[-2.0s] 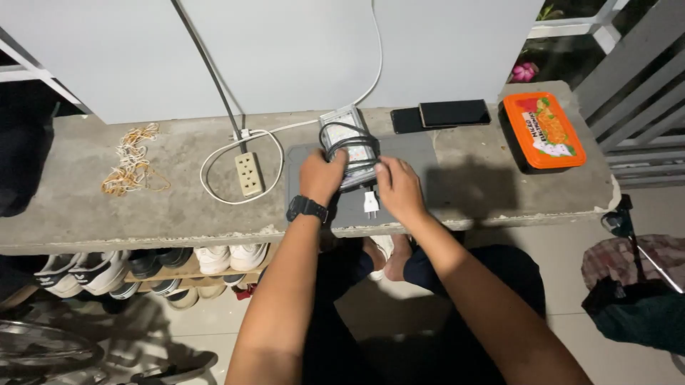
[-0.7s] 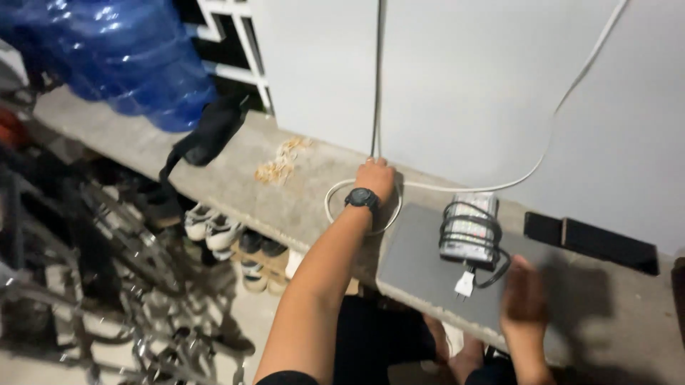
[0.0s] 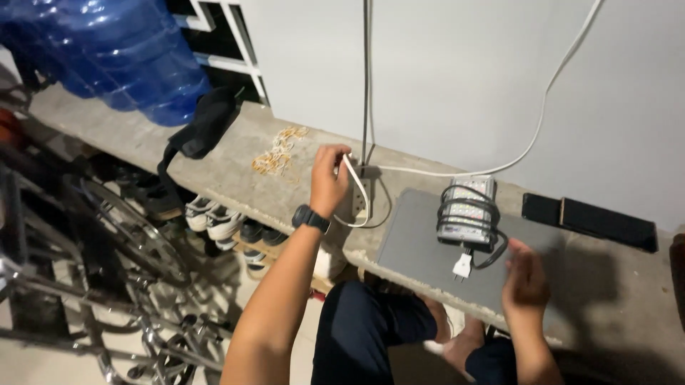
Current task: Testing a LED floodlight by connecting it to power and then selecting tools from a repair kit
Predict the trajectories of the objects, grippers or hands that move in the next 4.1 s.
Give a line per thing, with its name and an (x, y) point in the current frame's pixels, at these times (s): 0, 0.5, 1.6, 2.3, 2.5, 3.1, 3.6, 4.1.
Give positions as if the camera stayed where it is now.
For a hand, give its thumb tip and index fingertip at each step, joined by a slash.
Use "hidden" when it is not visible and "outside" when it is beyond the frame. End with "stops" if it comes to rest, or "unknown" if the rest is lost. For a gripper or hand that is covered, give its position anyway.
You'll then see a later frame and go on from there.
beige power strip: (361, 201) (361, 201) (361, 201) (361, 201) (361, 201) (361, 201) (361, 201) (384, 194)
white cable with plug: (351, 169) (344, 168) (364, 168) (367, 168) (370, 168) (370, 167) (372, 173) (377, 170)
left hand: (343, 159)/(350, 151) (337, 163)/(341, 156) (362, 166)/(363, 161) (367, 167)/(371, 162) (367, 168)/(373, 169) (364, 171)/(372, 172) (366, 178)/(374, 175) (373, 175)/(376, 166)

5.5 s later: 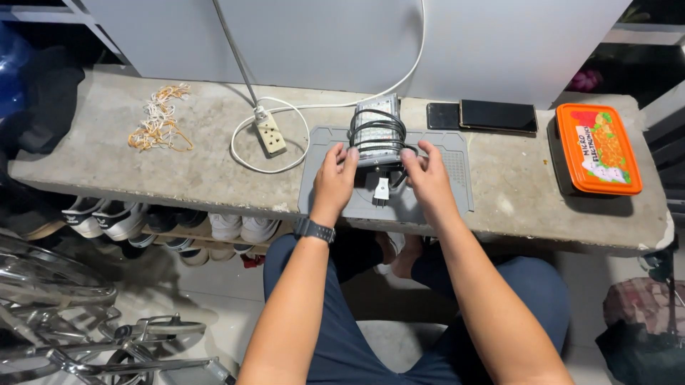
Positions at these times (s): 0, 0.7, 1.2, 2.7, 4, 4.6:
LED floodlight: (377, 133) (371, 133) (373, 144) (354, 161) (351, 159) (315, 171)
black power cord with white plug: (382, 187) (382, 188) (381, 193) (380, 200) (415, 196) (425, 173)
left hand: (356, 151)/(342, 146) (337, 148)/(339, 147) (331, 154)/(328, 150) (330, 183)/(351, 176) (327, 177)/(356, 169) (285, 201)/(333, 165)
right hand: (406, 151)/(423, 143) (406, 178)/(408, 151) (400, 189)/(396, 170) (417, 162)/(409, 162) (387, 181)/(376, 169) (471, 137)/(459, 131)

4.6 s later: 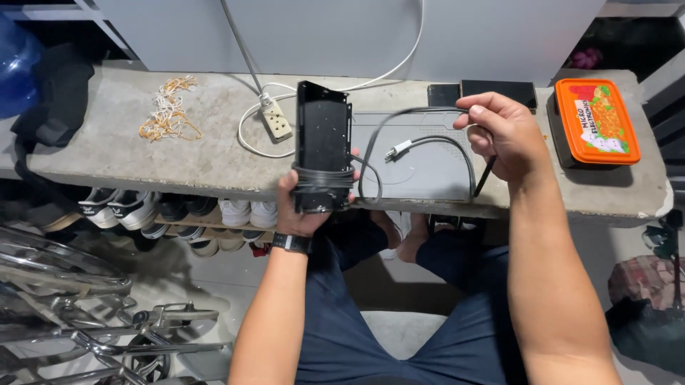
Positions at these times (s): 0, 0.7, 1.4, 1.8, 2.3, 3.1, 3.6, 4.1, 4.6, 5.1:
LED floodlight: (323, 145) (398, 207) (412, 183) (435, 150) (438, 160) (306, 135) (310, 139) (306, 137) (330, 163) (364, 163)
black power cord with white plug: (428, 144) (420, 140) (404, 147) (363, 172) (435, 177) (412, 201) (427, 180) (394, 200) (393, 230) (397, 241)
left hand: (296, 174)/(340, 141) (389, 244)/(363, 174) (432, 235)/(375, 177) (405, 239)/(358, 187) (384, 201)/(386, 186) (299, 150)/(318, 141) (321, 167)/(319, 168) (339, 159)/(327, 150) (353, 178)/(345, 162) (372, 224)/(367, 164)
right hand: (472, 109)/(460, 104) (394, 80)/(393, 42) (426, 202)/(411, 154) (416, 194)/(444, 130) (420, 199)/(449, 126) (427, 193)/(405, 224) (453, 170)/(451, 173) (421, 222)/(407, 207) (386, 188)/(387, 161) (410, 175)/(426, 180)

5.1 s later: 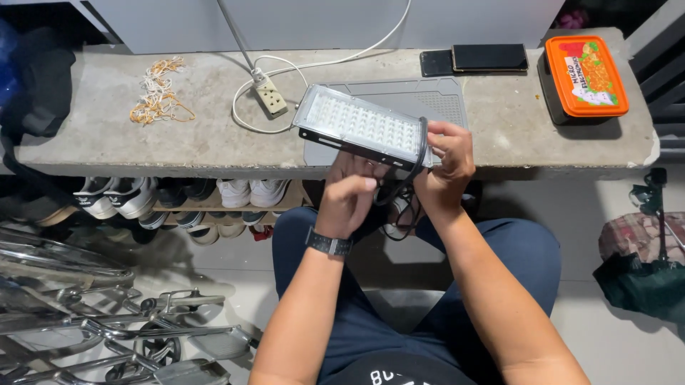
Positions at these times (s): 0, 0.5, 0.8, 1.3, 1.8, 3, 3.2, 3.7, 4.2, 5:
LED floodlight: (364, 128) (341, 135) (338, 139) (343, 144) (349, 150) (348, 144) (348, 146) stops
black power cord with white plug: (401, 203) (400, 204) (402, 202) (404, 211) (400, 222) (397, 226) stops
left hand: (376, 187)/(367, 129) (346, 177)/(338, 152) (337, 181)/(334, 158) (336, 189)/(339, 164) (350, 182)/(353, 147) (362, 178)/(351, 143) (363, 177)/(352, 149) (355, 175)/(344, 147) (350, 197)/(342, 169) (357, 183)/(345, 143)
right hand: (410, 138)/(427, 141) (414, 170)/(421, 128) (428, 152)/(412, 135) (427, 154)/(413, 141) (399, 187)/(416, 147) (399, 190)/(409, 148) (399, 190)/(407, 148) (396, 189)/(406, 149) (394, 193)/(408, 148) (403, 178)/(421, 140)

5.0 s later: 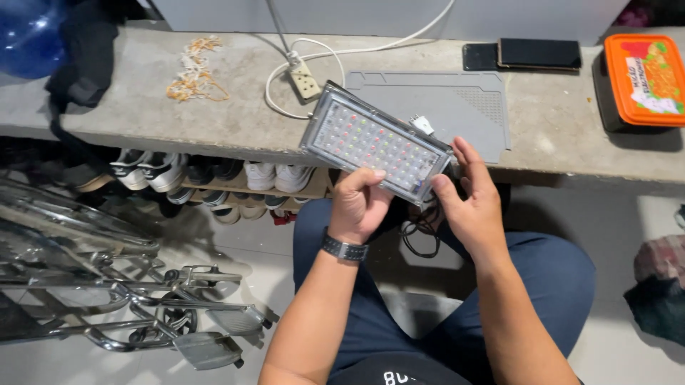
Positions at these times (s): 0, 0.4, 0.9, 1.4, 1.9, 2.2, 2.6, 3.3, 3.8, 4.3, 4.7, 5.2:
LED floodlight: (375, 143) (387, 141) (411, 132) (479, 93) (458, 102) (448, 101) (451, 102) (483, 93) (438, 104) (432, 97) stops
black power cord with white plug: (422, 227) (420, 233) (431, 235) (442, 202) (444, 196) (441, 194) (444, 195) (441, 176) (345, 136) (392, 137) (366, 117) (334, 88)
left hand: (384, 178)/(375, 136) (394, 172)/(382, 140) (423, 134)/(425, 123) (445, 148)/(475, 149) (434, 190)/(443, 180) (433, 189)/(435, 180) (435, 178)/(437, 180) (449, 146)/(438, 146) (361, 145)/(346, 143) (396, 144)/(398, 140) (381, 125)/(377, 119) (300, 109)/(301, 105)
right hand: (435, 177)/(458, 139) (441, 176)/(447, 147) (469, 149)/(445, 161) (524, 134)/(498, 140) (523, 109)/(498, 125) (518, 103)/(492, 123) (522, 103)/(489, 121) (552, 84)/(526, 103) (486, 72)/(475, 94) (485, 61)/(490, 61) (380, 146)/(376, 117) (344, 89)/(337, 80)

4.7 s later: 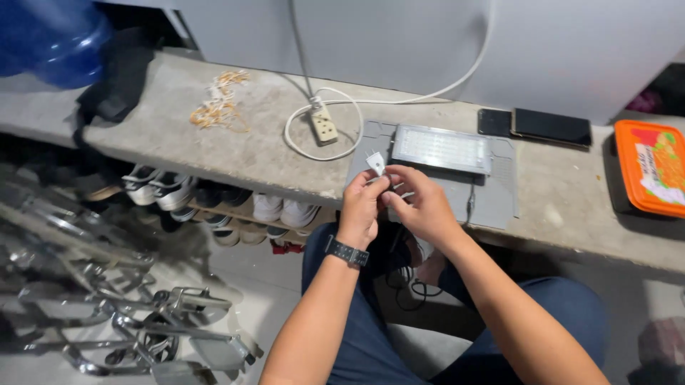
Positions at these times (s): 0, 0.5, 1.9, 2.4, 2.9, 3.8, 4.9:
black power cord with white plug: (377, 165) (349, 133) (320, 118) (334, 134) stops
left hand: (391, 175)/(388, 168) (314, 147)/(315, 144) (307, 133)/(314, 130) (308, 133)/(314, 118) (332, 157)/(332, 146) (393, 148)/(391, 132) (393, 155)/(382, 133)
right hand: (388, 195)/(387, 168) (359, 135)/(353, 126) (316, 118)/(323, 119) (414, 144)/(416, 125) (473, 157)/(477, 142) (483, 166)/(501, 143) (492, 166)/(512, 148)

